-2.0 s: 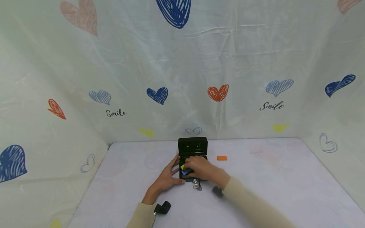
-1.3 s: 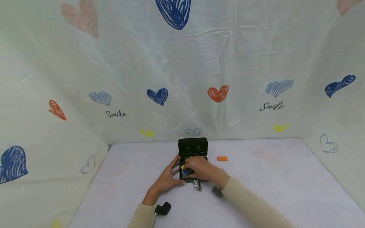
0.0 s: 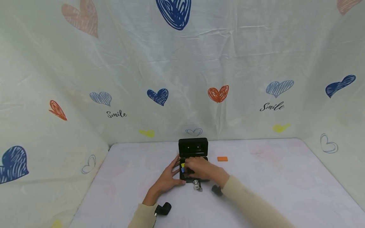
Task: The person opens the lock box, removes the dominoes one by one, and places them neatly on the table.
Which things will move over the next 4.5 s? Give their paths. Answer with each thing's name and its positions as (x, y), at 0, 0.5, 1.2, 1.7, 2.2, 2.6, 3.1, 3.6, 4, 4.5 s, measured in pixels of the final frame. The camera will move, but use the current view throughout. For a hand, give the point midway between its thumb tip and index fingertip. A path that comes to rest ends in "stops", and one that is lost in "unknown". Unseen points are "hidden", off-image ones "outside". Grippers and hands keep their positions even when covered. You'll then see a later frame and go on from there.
gray domino: (189, 170) (190, 169) (202, 164) (213, 161) (221, 162) stops
right hand: (186, 177) (187, 172) (198, 167) (210, 163) (220, 164) stops

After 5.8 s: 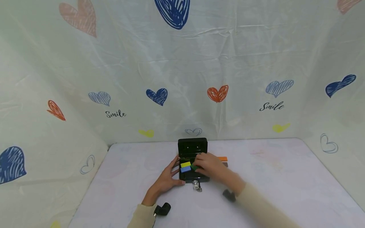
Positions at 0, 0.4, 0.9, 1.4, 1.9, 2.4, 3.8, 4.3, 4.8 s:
blue domino: (186, 169) (186, 169) (185, 170) (186, 170) (186, 172) (186, 172) (211, 163) (221, 165) (222, 169)
right hand: (193, 172) (187, 173) (185, 173) (184, 173) (185, 175) (184, 175) (211, 166) (222, 168) (224, 171)

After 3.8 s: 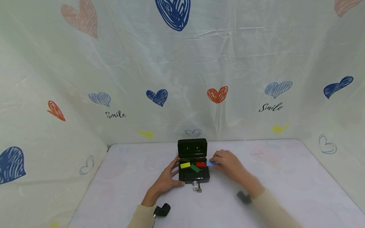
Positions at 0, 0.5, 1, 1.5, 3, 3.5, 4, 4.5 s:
blue domino: (211, 163) (220, 166) (222, 170) (222, 171) hidden hidden hidden (224, 170)
right hand: (211, 166) (221, 168) (223, 172) (223, 173) (219, 170) (206, 169) (196, 171) (193, 171)

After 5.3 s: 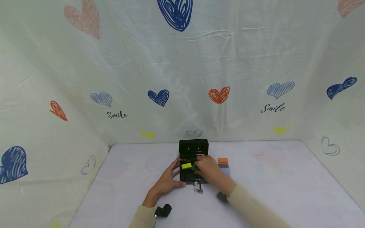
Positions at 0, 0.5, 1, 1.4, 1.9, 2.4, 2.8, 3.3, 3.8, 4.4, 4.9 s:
green domino: (194, 168) (195, 171) (195, 170) (202, 168) (213, 167) (220, 171) (224, 175) (225, 178) (225, 178) (225, 179) hidden
right hand: (194, 172) (192, 173) (192, 173) (200, 171) (211, 170) (219, 174) (224, 179) (224, 181) (224, 181) (223, 180) (216, 176)

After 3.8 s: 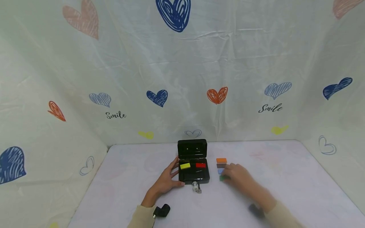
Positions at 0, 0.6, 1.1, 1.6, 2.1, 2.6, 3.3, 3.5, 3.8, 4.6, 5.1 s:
yellow domino: (185, 166) (185, 166) (185, 166) (185, 166) (185, 166) (184, 166) (184, 167) (184, 168) (186, 170) (188, 170) (200, 168)
right hand: (223, 181) (222, 180) (215, 176) (198, 174) (188, 171) (184, 171) (181, 171) (182, 171) (183, 173) (185, 172) (197, 172)

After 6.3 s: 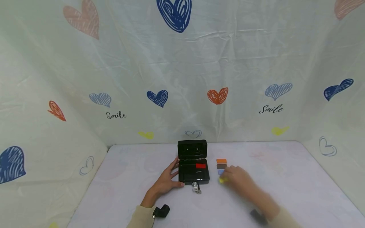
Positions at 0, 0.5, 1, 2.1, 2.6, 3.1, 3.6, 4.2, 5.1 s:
right hand: (222, 183) (222, 188) (222, 189) (206, 173) (200, 170) (197, 170) stops

